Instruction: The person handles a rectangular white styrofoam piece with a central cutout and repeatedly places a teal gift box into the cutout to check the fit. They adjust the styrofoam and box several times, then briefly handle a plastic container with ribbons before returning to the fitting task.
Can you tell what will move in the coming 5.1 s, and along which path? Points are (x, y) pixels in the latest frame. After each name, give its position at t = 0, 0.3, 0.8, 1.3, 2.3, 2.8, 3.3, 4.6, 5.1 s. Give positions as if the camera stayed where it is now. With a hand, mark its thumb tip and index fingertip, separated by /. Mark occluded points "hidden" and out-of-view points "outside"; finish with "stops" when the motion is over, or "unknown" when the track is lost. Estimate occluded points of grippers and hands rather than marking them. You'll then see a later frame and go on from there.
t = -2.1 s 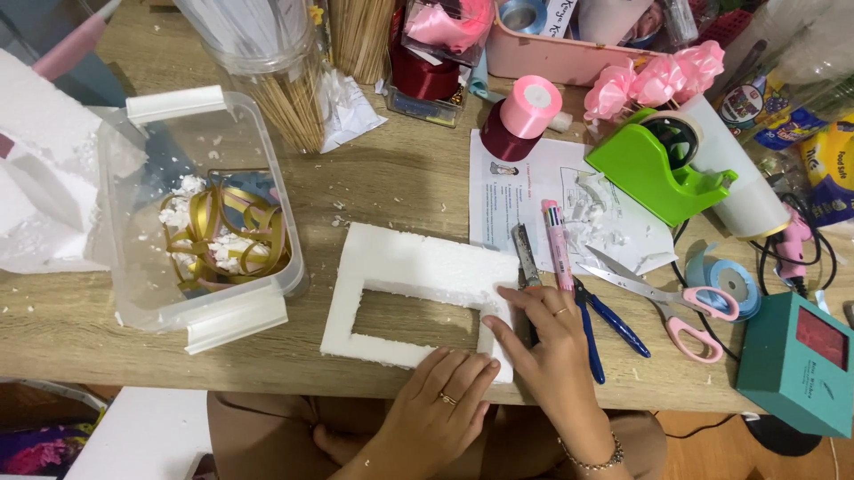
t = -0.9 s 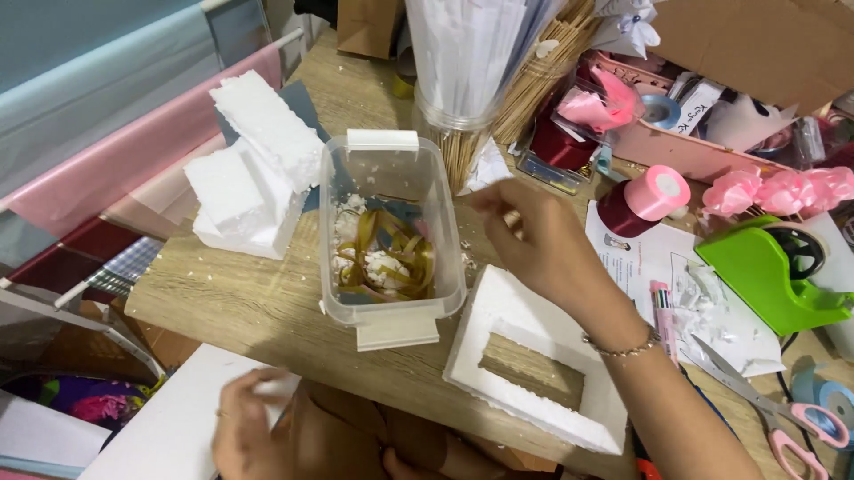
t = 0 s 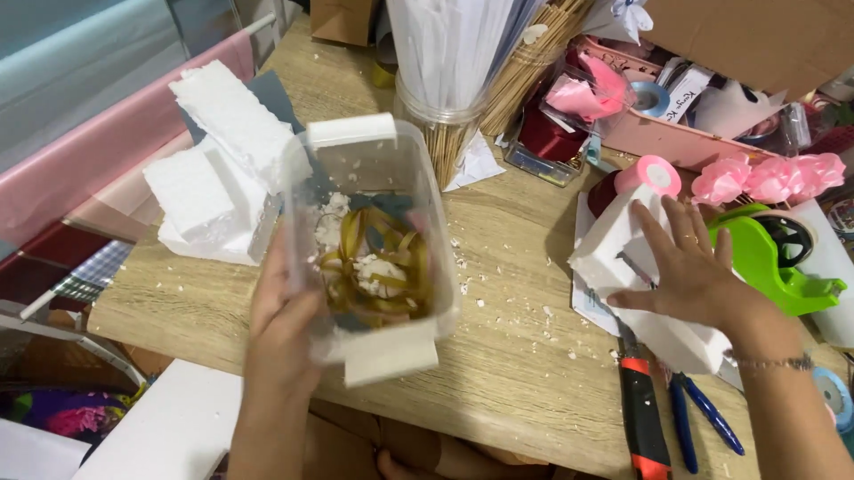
clear plastic container with ribbon scraps: (370, 247) (357, 442) outside outside (439, 474) (435, 475) (412, 479) (317, 471) (283, 434)
left hand: (320, 305)/(286, 219) outside/(275, 455) outside outside/(410, 454) (375, 448)/(361, 415) (370, 453)/(355, 416) (364, 453)/(346, 413) outside/(226, 429) (219, 461)/(211, 417)
right hand: (608, 299)/(634, 205) (614, 303)/(617, 235) outside/(507, 444) outside (494, 442)/(487, 377) (483, 297)/(459, 254) outside/(395, 449) (369, 236)/(355, 233) (331, 101)/(333, 90)

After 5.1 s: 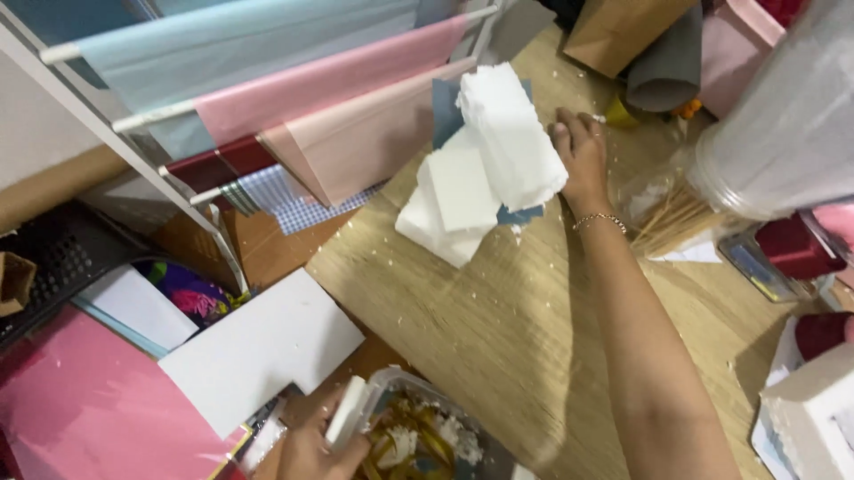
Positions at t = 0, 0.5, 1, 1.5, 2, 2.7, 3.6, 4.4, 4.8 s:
clear plastic container with ribbon scraps: (420, 433) (426, 446) (403, 451) (414, 442) (403, 441) outside outside outside outside
left hand: (362, 433)/(352, 381) (367, 426)/(358, 369) (347, 408)/(333, 359) (364, 386)/(366, 344) (367, 379)/(371, 344) (420, 465)/(416, 414) outside/(487, 446) outside/(460, 426) (471, 478)/(455, 424)
right hand: (560, 125)/(559, 111) (548, 194)/(535, 183) (499, 283)/(509, 243) (478, 307)/(486, 265) (446, 465)/(391, 445) outside outside outside outside/(528, 432)

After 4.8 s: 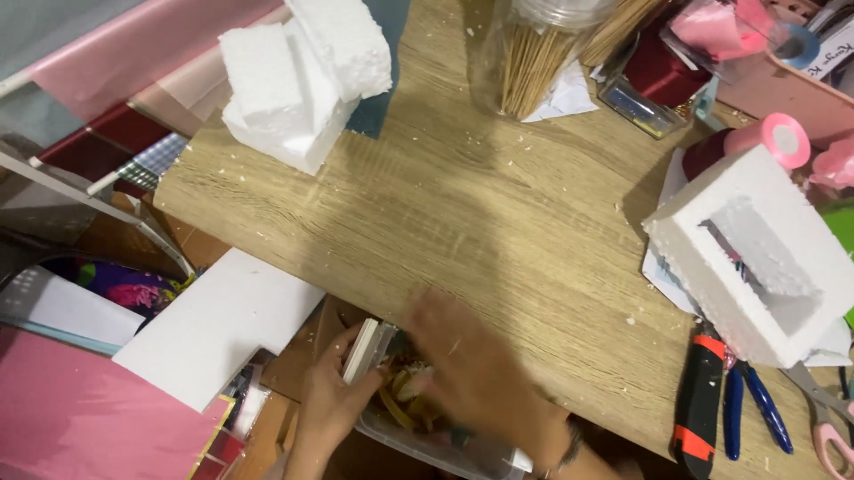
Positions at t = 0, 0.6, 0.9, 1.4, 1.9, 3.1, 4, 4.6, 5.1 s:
clear plastic container with ribbon scraps: (427, 400) (288, 408) (233, 321) (187, 291) (189, 285) (185, 363) (381, 249) (472, 210) (472, 210)
left hand: (382, 371)/(368, 330) (199, 408)/(182, 363) (171, 355)/(129, 340) (137, 317)/(103, 310) (141, 302)/(116, 279) (118, 388)/(70, 349) (289, 263)/(218, 202) (458, 258)/(437, 181) (546, 147)/(535, 71)
right hand: (424, 367)/(418, 313) (438, 161)/(443, 136) (341, 198)/(364, 157) (128, 227)/(142, 175) (209, 300)/(146, 275) (240, 344)/(170, 331) (508, 285)/(465, 241) (587, 129)/(520, 100) (670, 106)/(555, 86)

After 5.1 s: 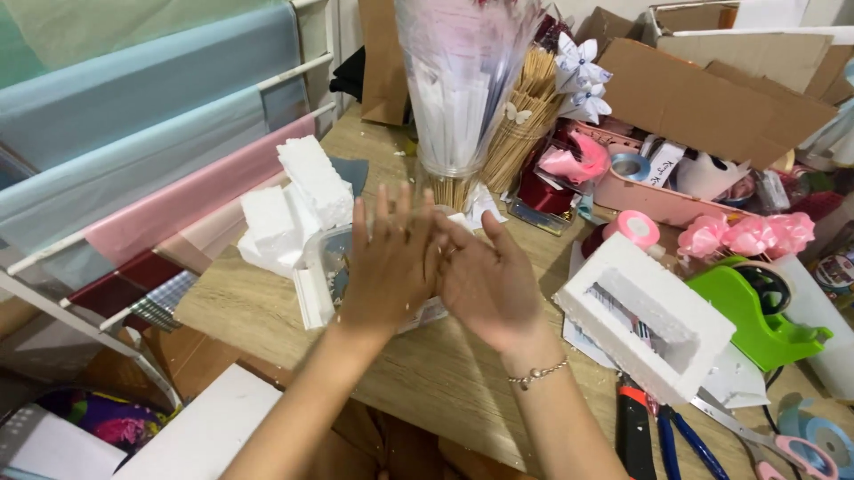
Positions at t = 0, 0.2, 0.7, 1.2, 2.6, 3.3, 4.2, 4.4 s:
left hand: (438, 240)/(426, 198) (451, 231)/(458, 204) (472, 291)/(466, 224) (407, 260)/(417, 193) (403, 255)/(396, 200) (419, 217)/(418, 218) (435, 276)/(432, 260) (447, 280)/(434, 262)
right hand: (492, 210)/(426, 205) (481, 196)/(426, 199) (484, 192)/(424, 196) (458, 203)/(434, 184) (438, 297)/(415, 260) (414, 234)/(401, 238) (357, 246)/(354, 250) (401, 209)/(376, 252)

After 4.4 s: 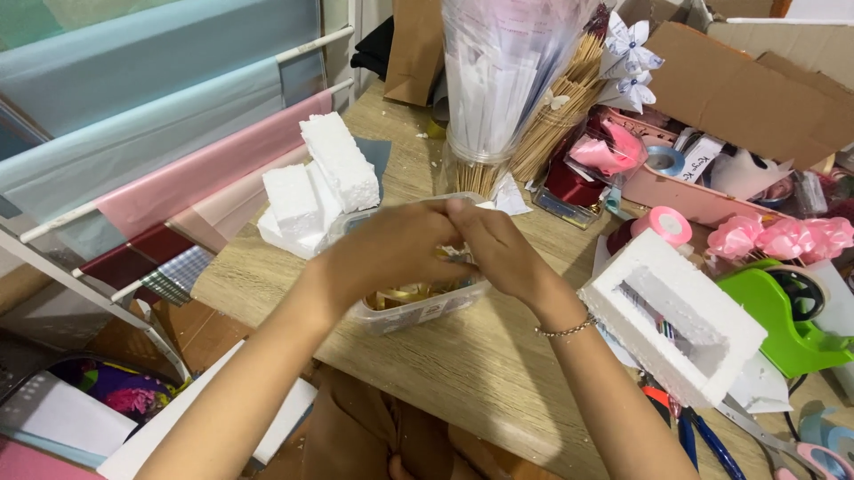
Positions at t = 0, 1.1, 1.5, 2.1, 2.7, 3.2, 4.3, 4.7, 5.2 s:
white styrofoam frame with cutout: (674, 317) (674, 317) (674, 317) (674, 317) (707, 356) (583, 386) (617, 322) (664, 340) (555, 353)
clear plastic container with ribbon scraps: (414, 267) (410, 252) (403, 249) stops
left hand: (484, 272)/(467, 253) (377, 204)/(366, 212) (576, 286)/(570, 252) (590, 276)/(584, 278) (570, 281)/(590, 279) (496, 327)/(501, 306) (569, 405)/(523, 367) (519, 380)/(487, 341) (473, 382)/(466, 341)
right hand: (442, 197)/(410, 240) (592, 295)/(588, 282) (808, 407)/(800, 391) (762, 425)/(716, 401) outside/(828, 405) (710, 410)/(682, 376) (654, 430)/(670, 393) (728, 428)/(734, 399) (653, 368)/(657, 361)

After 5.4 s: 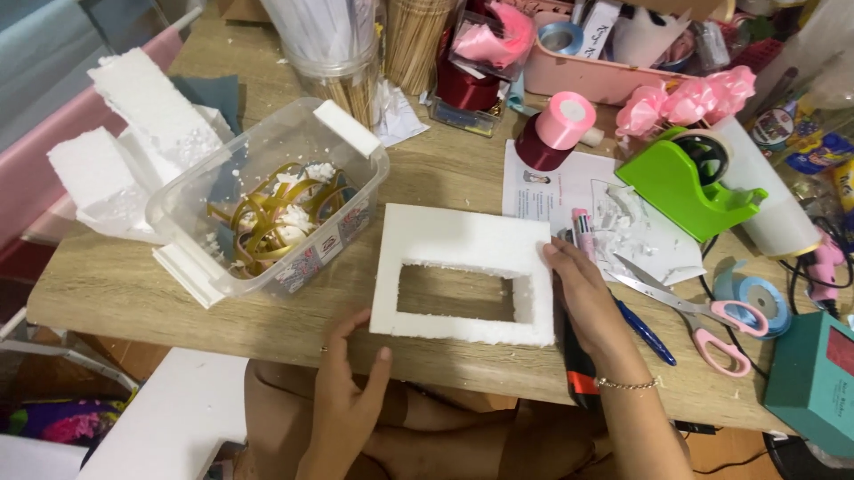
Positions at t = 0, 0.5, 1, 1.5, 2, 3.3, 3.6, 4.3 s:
teal gift box: (814, 380) (814, 380) (814, 380) (814, 380) (814, 380) outside (706, 275) (489, 266)
left hand: (383, 351)/(366, 313) (390, 345)/(388, 311) (390, 339)/(394, 307) (405, 336)/(412, 305) (411, 329)/(416, 311) stops
right hand: (547, 248)/(549, 238) (513, 280)/(528, 235) (430, 332)/(423, 305) (426, 330)/(422, 304) (446, 335)/(441, 295) outside (720, 324)/(788, 253) (506, 301)/(505, 221)

